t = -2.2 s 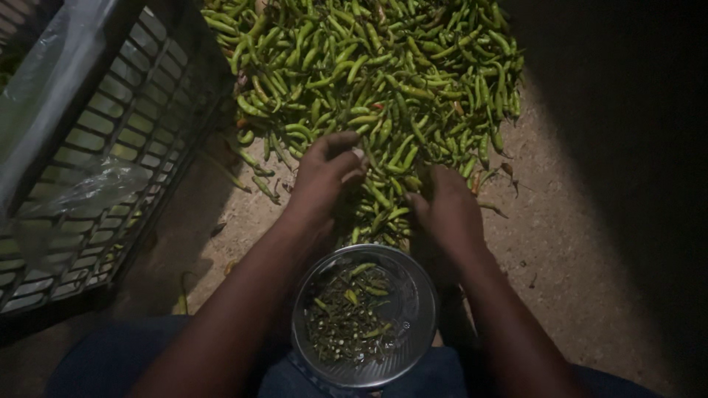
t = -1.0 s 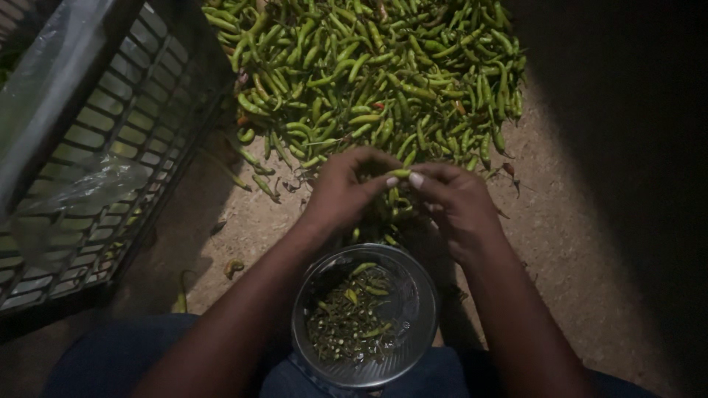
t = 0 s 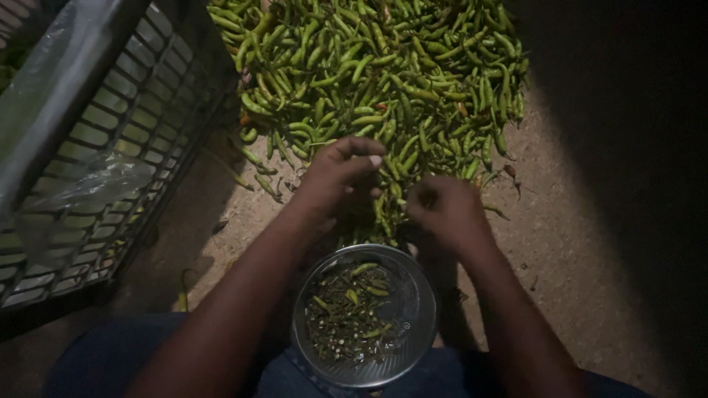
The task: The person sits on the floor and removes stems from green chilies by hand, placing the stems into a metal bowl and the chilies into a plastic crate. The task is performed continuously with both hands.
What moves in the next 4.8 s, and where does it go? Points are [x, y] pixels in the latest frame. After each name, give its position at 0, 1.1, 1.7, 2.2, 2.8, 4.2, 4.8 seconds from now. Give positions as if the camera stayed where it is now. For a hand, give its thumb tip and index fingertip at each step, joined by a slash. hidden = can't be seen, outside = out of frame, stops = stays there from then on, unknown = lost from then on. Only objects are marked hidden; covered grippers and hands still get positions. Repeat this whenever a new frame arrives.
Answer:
bunch of green chilies: [374, 190] hidden hidden [404, 190] [344, 148] [389, 181] [382, 173]
left hand: [377, 164]/[380, 153] [398, 186]/[400, 181] [397, 175]/[400, 175] [405, 199]/[395, 210] [374, 158]/[375, 153] [381, 191]/[381, 177] [404, 188]/[409, 180]
right hand: [411, 210]/[413, 204] [425, 178]/[425, 172] [401, 190]/[399, 176] [419, 178]/[429, 182] [395, 198]/[411, 190] [406, 188]/[407, 190] [431, 177]/[428, 178]

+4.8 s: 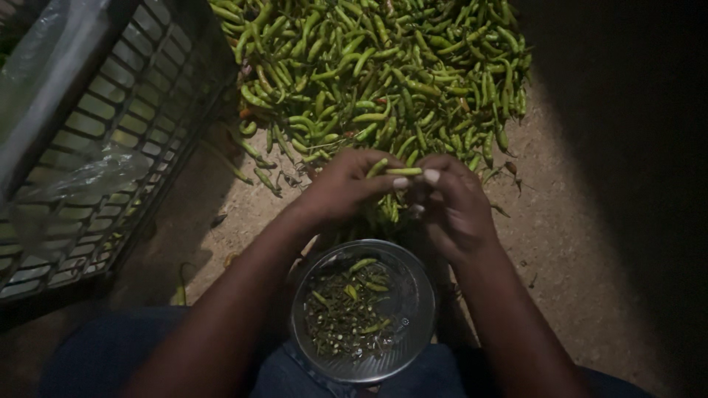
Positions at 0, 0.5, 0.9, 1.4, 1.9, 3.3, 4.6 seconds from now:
bunch of green chilies: [382, 169] [372, 149] [339, 137] [373, 164] [366, 153] [366, 152] [357, 145]
left hand: [404, 184]/[409, 176] [394, 150]/[393, 163] [365, 124]/[361, 148] [396, 173]/[399, 167] [391, 157]/[388, 155] [396, 156]/[396, 154] [382, 140]/[384, 150]
right hand: [431, 173]/[428, 175] [415, 176]/[417, 168] [382, 223]/[393, 215] [395, 189]/[399, 188] [409, 183]/[408, 179] [405, 185]/[406, 172] [438, 195]/[448, 184]

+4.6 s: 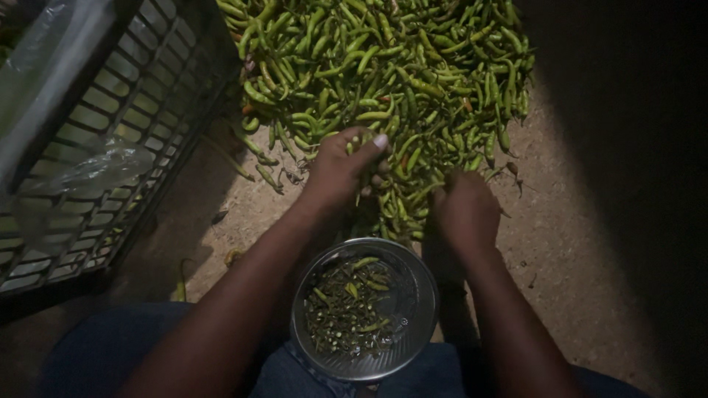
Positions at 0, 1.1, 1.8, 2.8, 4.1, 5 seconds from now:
bunch of green chilies: [358, 144] [392, 186] [368, 150] [379, 169] [371, 165] [356, 144]
left hand: [383, 138]/[385, 149] [404, 198]/[404, 189] [395, 148]/[393, 159] [407, 176]/[403, 166] [401, 183]/[397, 173] [384, 141]/[386, 145]
right hand: [439, 194]/[448, 184] [421, 187]/[422, 185] [400, 231]/[415, 224] [410, 177]/[408, 194] [417, 174]/[416, 168] [474, 154]/[475, 150]

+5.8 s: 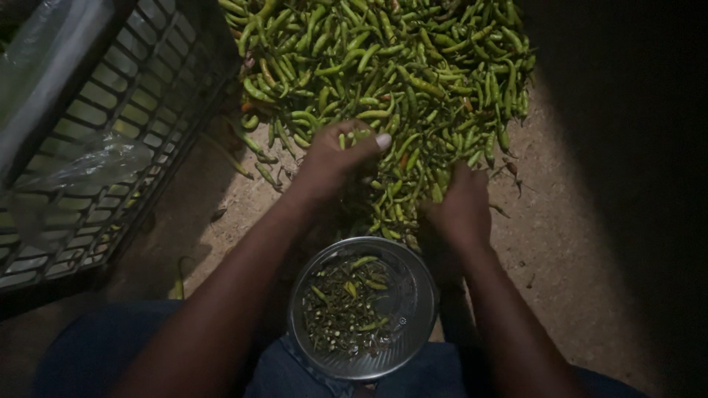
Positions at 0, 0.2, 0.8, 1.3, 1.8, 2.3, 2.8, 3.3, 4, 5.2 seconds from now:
bunch of green chilies: [352, 138] [353, 141] [378, 164] [368, 154] [375, 161] [386, 177] [385, 168] [377, 156] [375, 155] [370, 146]
left hand: [386, 138]/[376, 143] [388, 140]/[378, 145] [404, 172]/[412, 156] [398, 157]/[396, 153] [403, 168]/[404, 166] [406, 193]/[404, 185] [394, 185]/[390, 177] [401, 161]/[399, 160] [395, 147]/[395, 150] [390, 156]/[388, 144]
right hand: [422, 204]/[457, 169] [420, 197]/[430, 183] [410, 189]/[401, 164] [416, 178]/[414, 174] [409, 182]/[409, 171] [418, 180]/[415, 174] [424, 193]/[440, 199] [409, 189]/[405, 184] [416, 193]/[418, 192] [407, 185]/[413, 189]

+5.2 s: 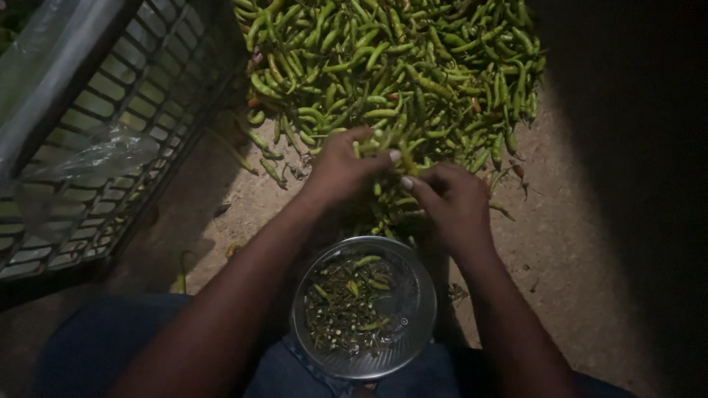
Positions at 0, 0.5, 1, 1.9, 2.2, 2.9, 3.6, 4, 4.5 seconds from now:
bunch of green chilies: [375, 145] [378, 171] [358, 157] [396, 172] [396, 167] [377, 141] [381, 155] stops
left hand: [395, 156]/[394, 144] [399, 147]/[403, 154] [385, 137]/[375, 139] [417, 187]/[413, 181] [416, 180]/[411, 183] [397, 155]/[403, 132] [403, 156]/[396, 150] [405, 164]/[399, 151] [398, 175]/[397, 155]
right hand: [411, 185]/[417, 190] [393, 199]/[398, 191] [436, 220]/[449, 212] [433, 170]/[433, 169] [432, 175]/[435, 177] [393, 205]/[394, 183] [424, 172]/[435, 164] [407, 183]/[414, 174] [431, 161]/[425, 163]

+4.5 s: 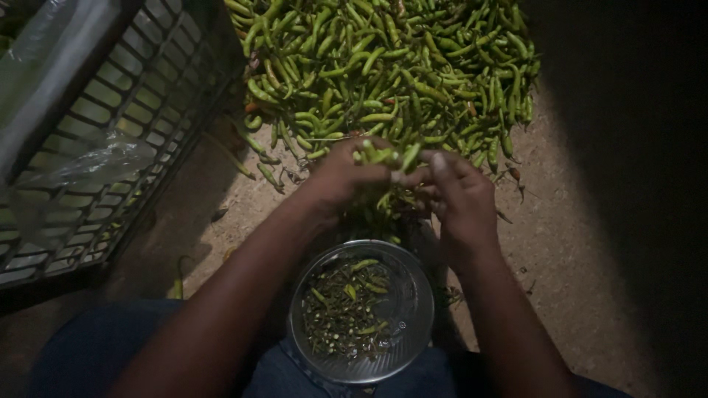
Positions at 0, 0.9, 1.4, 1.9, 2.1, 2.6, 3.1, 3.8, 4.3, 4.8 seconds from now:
bunch of green chilies: [381, 156] [392, 176] [372, 147] [370, 141] [369, 146] [357, 137] [374, 141] [395, 164] [351, 134] [365, 140]
green chili: hidden hidden hidden hidden hidden hidden [414, 168] [434, 176] hidden hidden
left hand: [395, 178]/[395, 159] [404, 190]/[403, 180] [397, 165]/[389, 153] [396, 158]/[396, 144] [398, 162]/[391, 146] [391, 149]/[379, 137] [396, 156]/[388, 143] [416, 176]/[403, 168] [372, 132]/[369, 125] [384, 153]/[378, 132]
right hand: [428, 164]/[422, 166] [446, 171]/[448, 178] [424, 191]/[431, 185] [413, 184]/[410, 191] [413, 180]/[410, 192] [451, 180]/[458, 179] [424, 186]/[429, 179] [458, 168]/[464, 170] [414, 197]/[410, 177] [405, 197]/[408, 180]

